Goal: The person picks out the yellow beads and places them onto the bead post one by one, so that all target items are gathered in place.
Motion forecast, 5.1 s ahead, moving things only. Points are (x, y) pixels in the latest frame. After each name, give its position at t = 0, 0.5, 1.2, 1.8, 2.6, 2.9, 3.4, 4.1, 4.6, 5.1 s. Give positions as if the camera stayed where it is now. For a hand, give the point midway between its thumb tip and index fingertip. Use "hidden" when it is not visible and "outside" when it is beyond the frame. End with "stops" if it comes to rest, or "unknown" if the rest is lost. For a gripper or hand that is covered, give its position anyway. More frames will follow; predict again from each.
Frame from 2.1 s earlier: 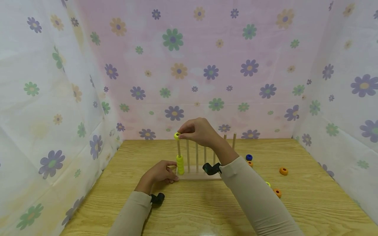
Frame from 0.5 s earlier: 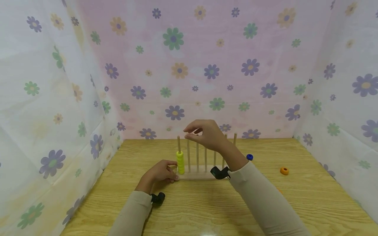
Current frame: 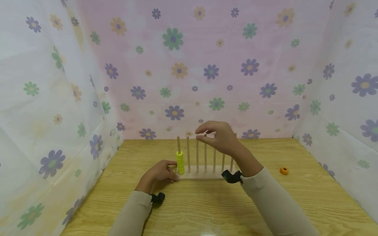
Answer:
yellow bead: (267, 185) (267, 185) (267, 185) (267, 185) (267, 185) (267, 185) (266, 185) (263, 181) (263, 181) (263, 177)
right hand: (199, 137) (214, 142) (235, 148) (250, 159) (266, 172) (269, 178) (268, 182) (265, 179) (266, 182) (266, 179)

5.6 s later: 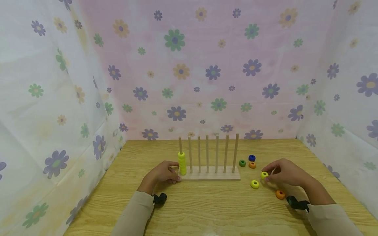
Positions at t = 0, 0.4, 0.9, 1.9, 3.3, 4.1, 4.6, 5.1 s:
yellow bead: (264, 175) (263, 173) (261, 170) (256, 157) (235, 137) (222, 135) (213, 133) (204, 133)
right hand: (267, 176) (266, 175) (265, 171) (259, 159) (238, 140) (224, 138) (215, 136) (206, 135)

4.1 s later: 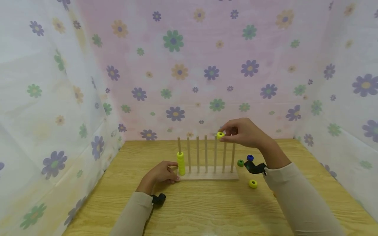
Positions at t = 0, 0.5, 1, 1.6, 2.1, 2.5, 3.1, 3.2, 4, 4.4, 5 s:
yellow bead: (220, 135) (212, 133) (203, 133) (193, 133) (185, 134) (181, 135) (179, 135) (179, 135) (179, 136) (179, 137) (180, 151)
right hand: (223, 137) (214, 136) (204, 135) (196, 134) (189, 135) (185, 136) stops

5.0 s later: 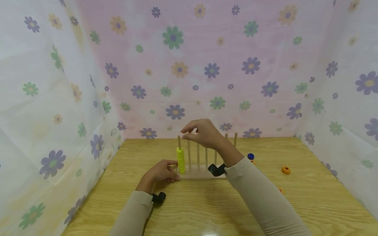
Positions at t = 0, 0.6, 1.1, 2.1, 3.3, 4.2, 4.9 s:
yellow bead: (253, 183) (253, 183) (253, 183) (253, 183) (253, 183) (253, 180) (250, 174)
right hand: (185, 136) (199, 135) (212, 139) (235, 145) (253, 168) (257, 181) (254, 174)

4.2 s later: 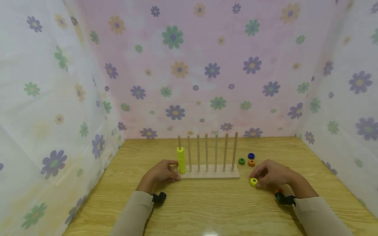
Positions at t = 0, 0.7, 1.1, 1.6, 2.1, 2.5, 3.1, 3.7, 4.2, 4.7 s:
yellow bead: (253, 182) (251, 176) (247, 167) (242, 159) (237, 153) (234, 150) (227, 141) (215, 134) (196, 132) (185, 134)
right hand: (258, 182) (255, 175) (251, 168) (246, 159) (240, 154) (238, 150) (231, 142) (219, 134) (200, 133) (189, 135)

